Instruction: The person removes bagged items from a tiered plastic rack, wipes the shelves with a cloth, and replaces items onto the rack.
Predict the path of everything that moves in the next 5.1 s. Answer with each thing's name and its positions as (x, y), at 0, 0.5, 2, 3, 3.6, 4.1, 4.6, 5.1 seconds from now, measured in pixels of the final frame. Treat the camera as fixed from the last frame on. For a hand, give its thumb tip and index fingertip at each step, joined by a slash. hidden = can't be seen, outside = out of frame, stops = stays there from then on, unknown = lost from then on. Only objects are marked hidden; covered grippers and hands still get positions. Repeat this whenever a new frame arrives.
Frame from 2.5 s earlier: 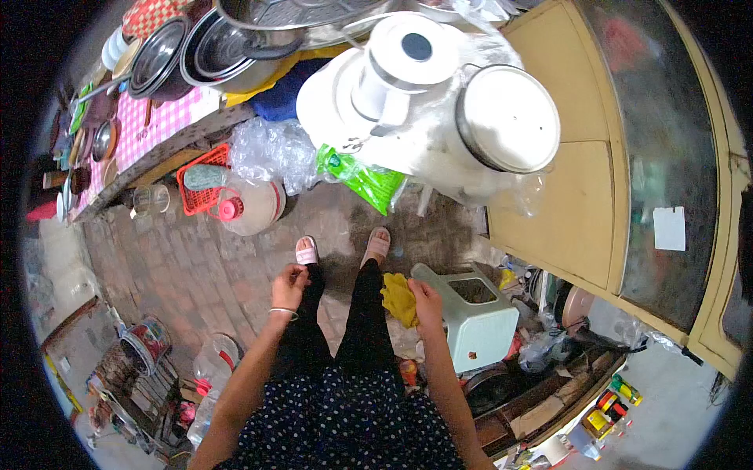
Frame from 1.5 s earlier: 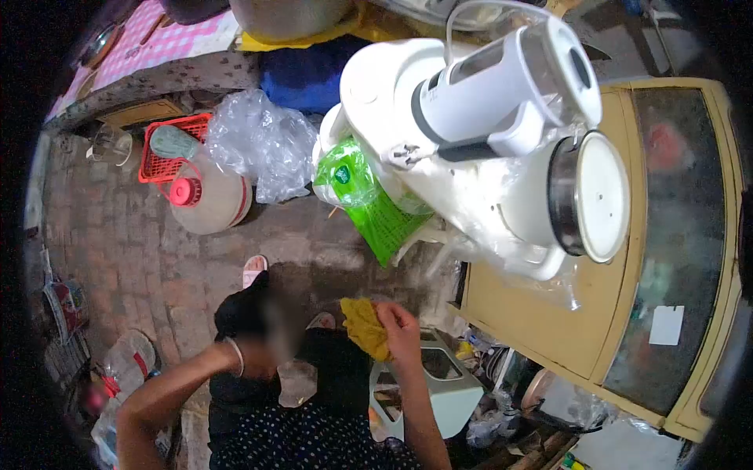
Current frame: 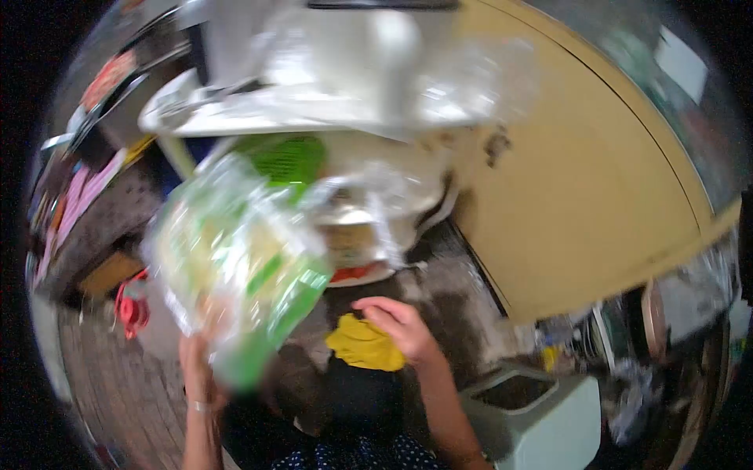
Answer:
yellow cleaning cloth: (365, 343) hidden (399, 368) (286, 287) (273, 307) (299, 366) (318, 398) (304, 407)
clear green-printed bag of pale food: (239, 264) (531, 395) (577, 425) stops
clear bag of white powder: (374, 197) (374, 197) (320, 347) (257, 349) (257, 349) hidden hidden hidden
bright green packet in clear plastic: (286, 162) (286, 162) (286, 162) (249, 195) (258, 214) (232, 352) (306, 340) (286, 352)
left hand: (190, 330)/(201, 319) (476, 422)/(472, 374) (294, 301)/(294, 284) (193, 241)/(200, 241) (192, 228)/(196, 220) (164, 373)/(155, 341) (256, 315)/(251, 316) (238, 317)/(237, 318)
right hand: (369, 313)/(357, 305) (420, 382)/(417, 377) (407, 347)/(401, 347) (270, 225)/(268, 245) (256, 284)/(261, 264) (276, 427)/(265, 411) (318, 360)/(311, 367) (296, 377)/(292, 395)

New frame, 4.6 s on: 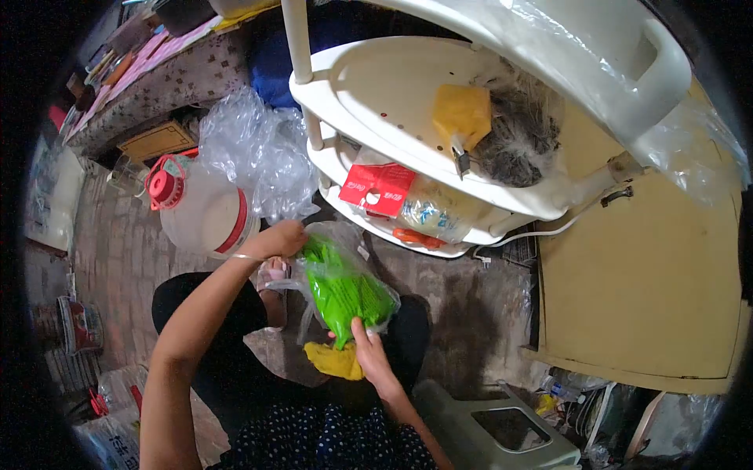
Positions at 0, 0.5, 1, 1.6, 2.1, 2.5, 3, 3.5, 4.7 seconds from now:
yellow cleaning cloth: (334, 360) (312, 359) (401, 330) (413, 341) (427, 351) (422, 351) (407, 351) (416, 360) (416, 367)
bright green packet in clear plastic: (345, 288) (316, 289) stops
small yellow pouch with clip: (461, 116) (461, 116) (464, 116) (380, 156) (373, 284) (364, 286) stops
clear bag of dark dried food: (518, 96) (518, 96) (518, 96) (518, 96) (518, 96) (518, 96) (519, 107) (504, 75) (444, 305)
left hand: (305, 244)/(298, 241) (282, 237)/(280, 237) (446, 144)/(482, 131) (338, 167)/(326, 145) (364, 283)/(367, 272) (363, 270)/(366, 261) (499, 88)/(495, 70) (474, 50)/(487, 42) (570, 224)/(570, 209)
right hand: (354, 321)/(341, 323) (318, 325)/(304, 341) (431, 309)/(403, 304) (439, 329)/(416, 317) (452, 338)/(432, 327) (448, 336)/(426, 324) (435, 335)/(410, 322) (442, 341)/(419, 330) (443, 344)/(419, 354)

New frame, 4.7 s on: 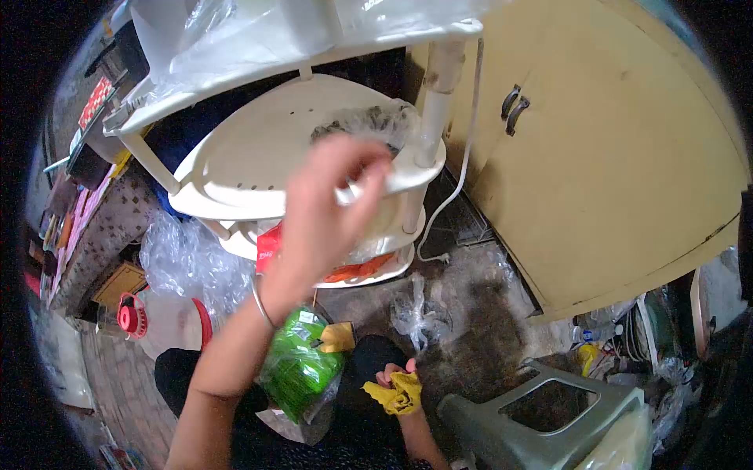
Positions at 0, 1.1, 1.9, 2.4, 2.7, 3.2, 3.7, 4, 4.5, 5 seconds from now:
yellow cleaning cloth: (397, 394) (395, 395) (378, 318) (348, 127) (306, 129) (350, 126) (264, 125) (246, 131) (340, 104) (210, 146)
clear bag of dark dried food: (362, 129) (395, 318) (364, 309) stops
left hand: (387, 173)/(379, 160) (382, 298)/(377, 298) (267, 265)/(281, 279) (198, 212)/(210, 211) stops
right hand: (417, 359)/(390, 380) (413, 361)/(390, 384) (415, 308)/(382, 297) (353, 124)/(359, 108) (308, 138)/(301, 127) (355, 125)/(346, 112) (273, 133)/(268, 130) (259, 138)/(250, 135) (336, 108)/(343, 106) (221, 146)/(217, 144)

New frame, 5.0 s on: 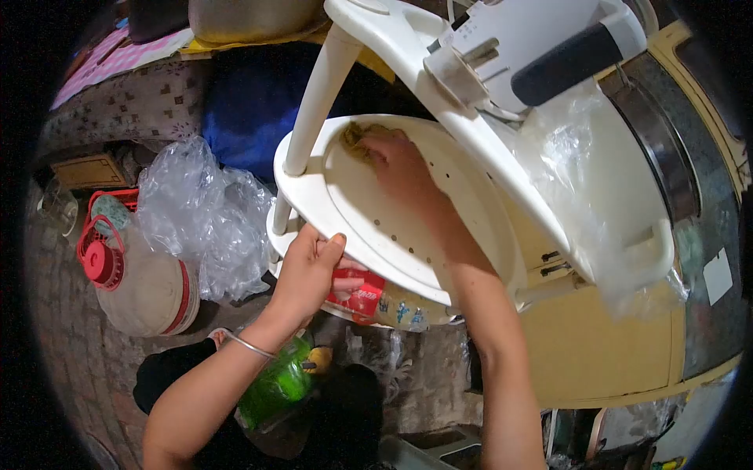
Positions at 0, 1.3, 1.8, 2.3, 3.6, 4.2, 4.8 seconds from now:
yellow cleaning cloth: (356, 139) (324, 138) (390, 204) (343, 170) (391, 218) (467, 205) (479, 218)
right hand: (373, 155)/(365, 144) (330, 138)/(324, 126) (408, 198)/(396, 187) (348, 186)/(340, 176) (413, 263)/(388, 250) (466, 214)/(461, 200) (476, 218)/(475, 209)

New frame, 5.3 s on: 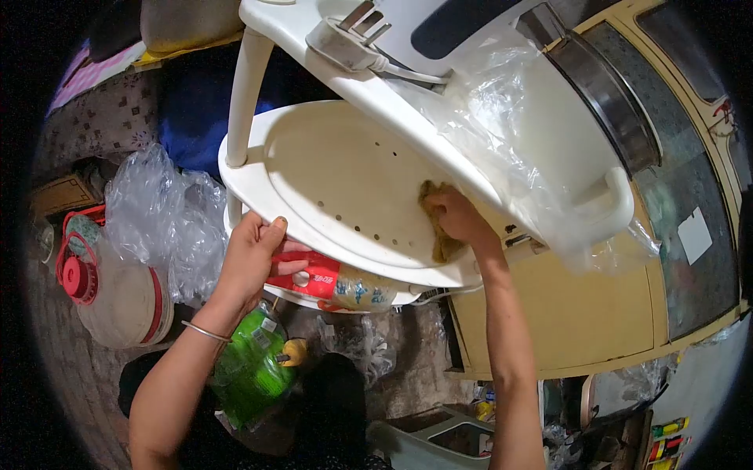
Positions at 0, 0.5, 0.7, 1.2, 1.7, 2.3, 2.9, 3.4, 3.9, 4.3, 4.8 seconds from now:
yellow cleaning cloth: (435, 219) (424, 214) (436, 202) (329, 216) (421, 222) (306, 168) (289, 170) (417, 160) (283, 132) (386, 163) (400, 169)
right hand: (442, 211)/(431, 199) (431, 210)/(421, 199) (439, 194)/(439, 187) (341, 189)/(340, 179) (428, 250)/(423, 229) (327, 200)/(313, 182) (306, 199)/(289, 181) (408, 163)/(411, 160) (294, 153)/(282, 137) (383, 135)/(387, 135) (396, 140)/(399, 134)

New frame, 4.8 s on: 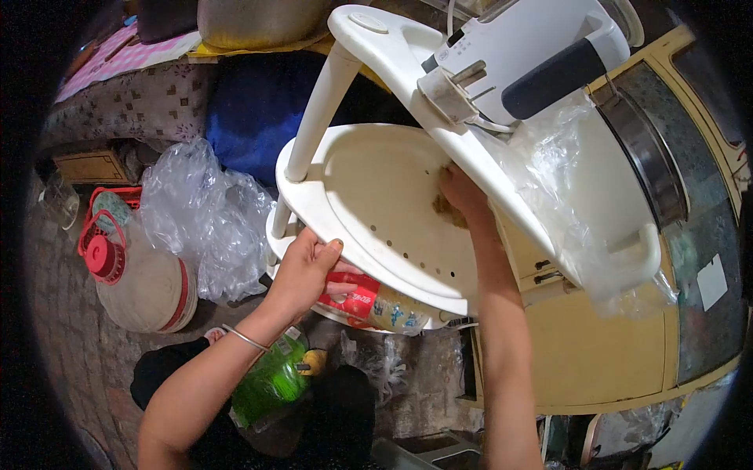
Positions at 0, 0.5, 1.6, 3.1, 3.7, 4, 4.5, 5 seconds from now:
yellow cleaning cloth: (446, 200) (434, 196) (388, 251) (406, 287) (457, 322) (477, 320) stops
left hand: (339, 242)/(344, 237) (339, 240)/(344, 234) (340, 245)/(345, 238) (295, 201)/(299, 208) stops
right hand: (446, 171)/(448, 165) (437, 160)/(437, 154) (400, 254)/(373, 243) (394, 310)/(413, 280) (462, 327)/(475, 308) (480, 316)/(492, 306) (477, 314)/(494, 300) (478, 315)/(494, 299)

